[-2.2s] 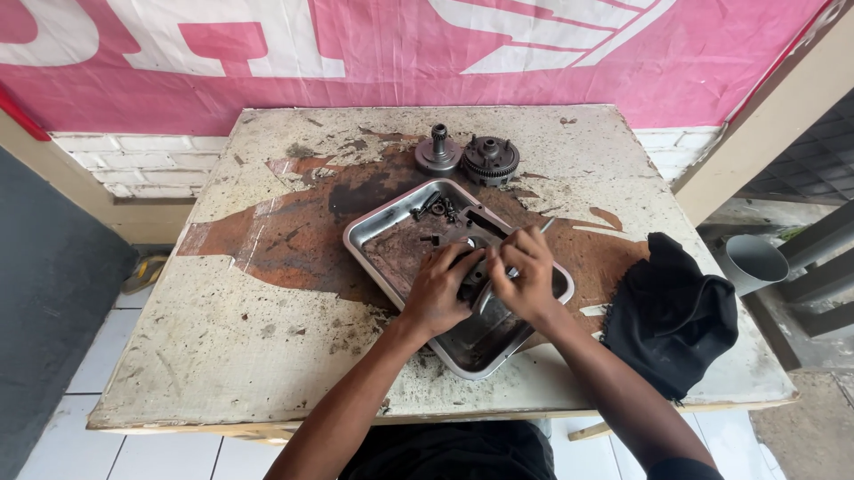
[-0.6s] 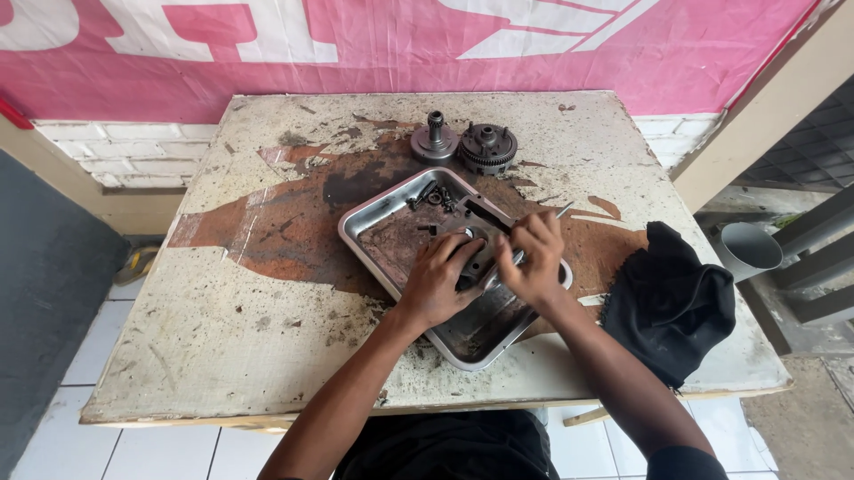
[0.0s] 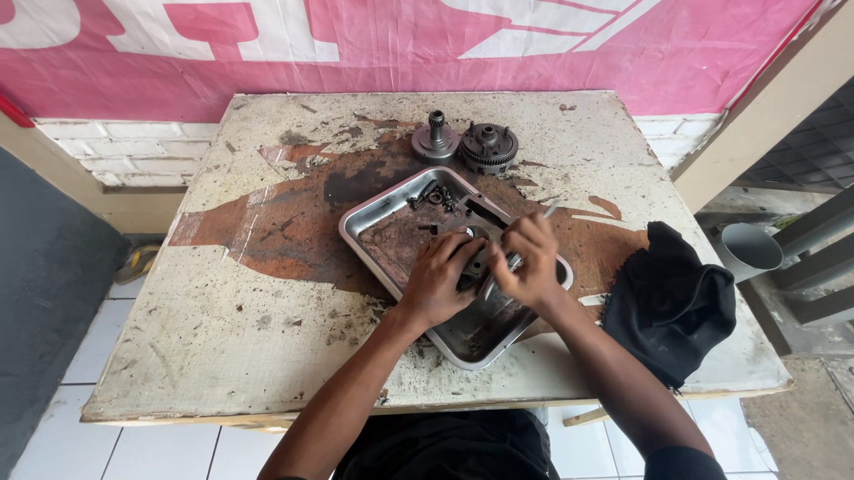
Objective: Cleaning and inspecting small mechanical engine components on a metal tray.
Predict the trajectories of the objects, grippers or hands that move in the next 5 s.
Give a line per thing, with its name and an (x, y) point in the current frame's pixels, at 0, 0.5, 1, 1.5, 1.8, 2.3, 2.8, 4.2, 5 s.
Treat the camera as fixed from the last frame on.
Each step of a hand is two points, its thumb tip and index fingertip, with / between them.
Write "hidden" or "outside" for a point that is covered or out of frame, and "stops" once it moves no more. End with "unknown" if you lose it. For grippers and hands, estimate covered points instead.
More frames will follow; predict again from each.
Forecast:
slender metal hand tool: (518, 256) (526, 245) (535, 233) (522, 240) (511, 257) (526, 242) (533, 237) (514, 255) (541, 233)
right hand: (490, 244)/(506, 256) (501, 234)/(515, 247) (514, 214)/(524, 233) (498, 229)/(510, 243) (484, 252)/(500, 261) (501, 233)/(516, 246) (509, 222)/(520, 238) (487, 247)/(505, 262) (521, 214)/(529, 234)

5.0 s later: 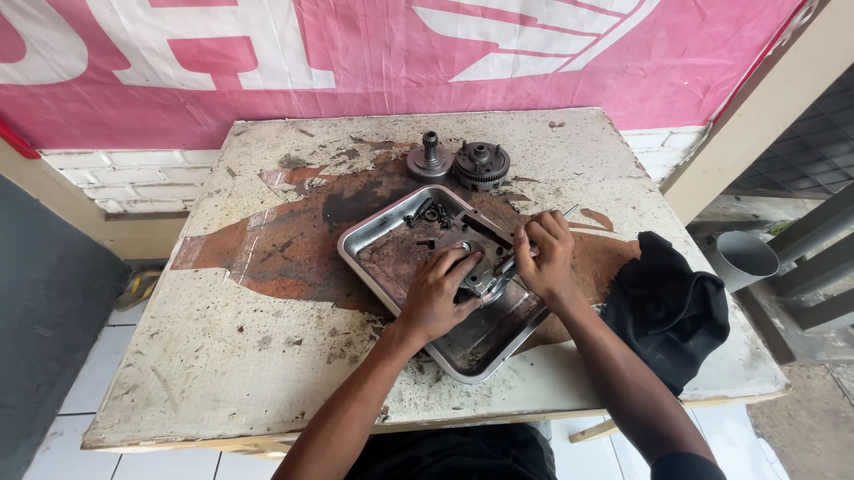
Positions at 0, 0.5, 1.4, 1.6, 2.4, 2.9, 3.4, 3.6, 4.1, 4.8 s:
slender metal hand tool: (534, 248) (525, 252) (500, 274) (507, 269) (529, 257) (529, 254) (533, 248) (512, 267) (522, 257) (509, 271)
right hand: (514, 230)/(522, 249) (504, 237)/(515, 254) (472, 268)/(490, 282) (480, 260)/(495, 273) (508, 242)/(518, 264) (507, 238)/(517, 260) (513, 231)/(523, 251) (484, 258)/(500, 274) (498, 247)/(510, 264) (480, 261)/(499, 280)

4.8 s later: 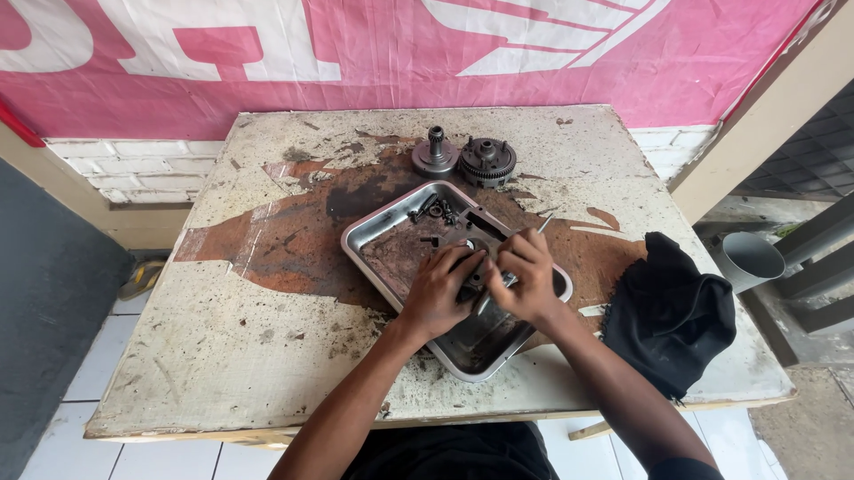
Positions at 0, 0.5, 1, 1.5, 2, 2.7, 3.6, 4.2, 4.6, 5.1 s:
slender metal hand tool: (515, 268) (525, 254) (537, 246) (528, 251) (517, 263) (536, 250) (532, 262) (510, 254) (521, 245) (538, 242)
right hand: (486, 257)/(505, 276) (501, 243)/(517, 260) (518, 226)/(531, 248) (512, 237)/(523, 256) (493, 254)/(511, 271) (531, 219)/(536, 247) (544, 222)/(536, 255) (478, 300)/(490, 266) (485, 288)/(503, 258) (513, 229)/(525, 244)

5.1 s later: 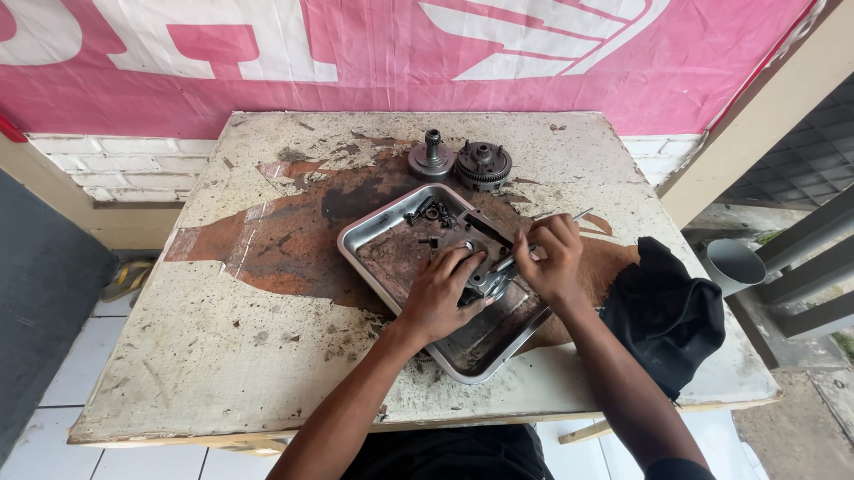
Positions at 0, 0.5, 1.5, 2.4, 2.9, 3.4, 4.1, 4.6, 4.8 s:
left hand: (487, 292)/(483, 253) (481, 294)/(484, 253) (479, 292)/(482, 259) (488, 296)/(486, 250) (458, 283)/(481, 251) (466, 293)/(438, 228) (470, 288)/(441, 222) stops

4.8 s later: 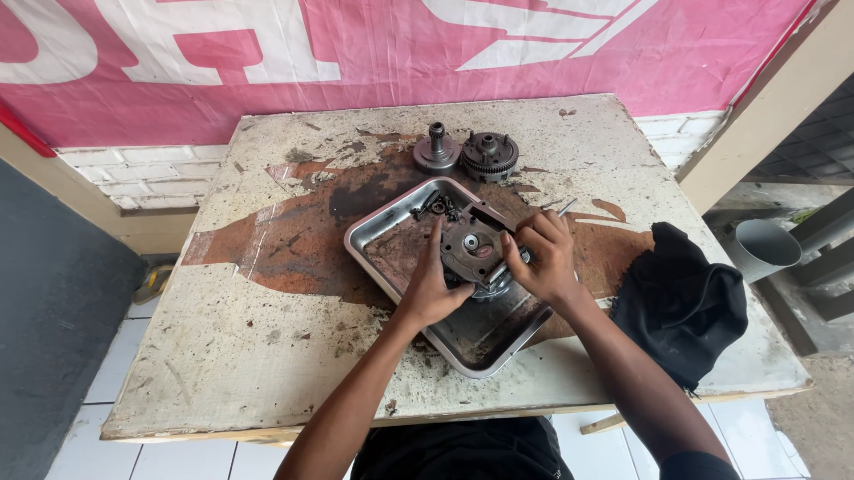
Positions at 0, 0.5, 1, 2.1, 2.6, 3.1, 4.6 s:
slender metal hand tool: (528, 244) (524, 246) (515, 256) (508, 261) (513, 261) (540, 240) (532, 240)
left hand: (475, 282)/(441, 213) (474, 290)/(456, 226) (466, 279)/(459, 227) (465, 276)/(470, 250) stops
right hand: (503, 231)/(519, 250) (499, 235)/(515, 250) (488, 245)/(506, 260) (478, 254)/(497, 267) (483, 254)/(500, 265) (510, 232)/(526, 248) (507, 232)/(522, 248)

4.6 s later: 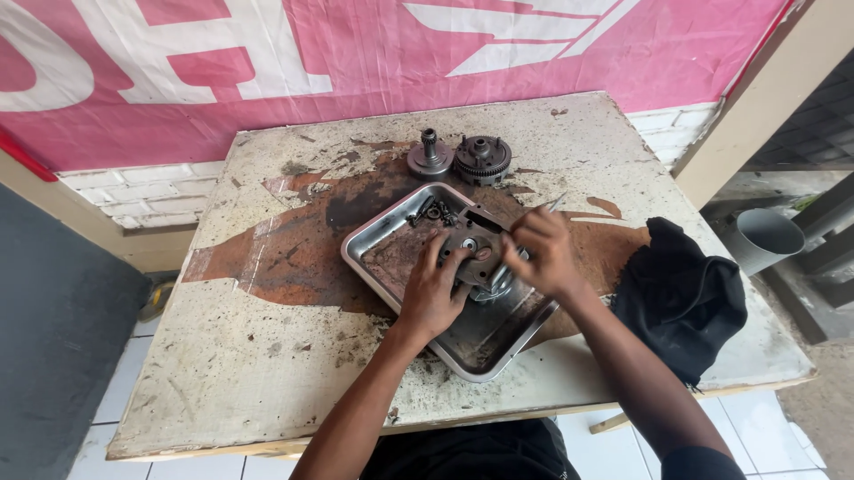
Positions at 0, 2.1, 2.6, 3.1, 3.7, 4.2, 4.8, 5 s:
slender metal hand tool: (526, 243) (521, 241) (516, 240) (520, 237) (520, 246) (519, 247) (512, 254) (505, 259)
right hand: (500, 236)/(516, 251) (493, 232)/(508, 255) (488, 230)/(504, 251) (493, 228)/(506, 250) (497, 238)/(507, 255) (496, 239)/(507, 257) (481, 255)/(497, 262) (476, 263)/(493, 268)

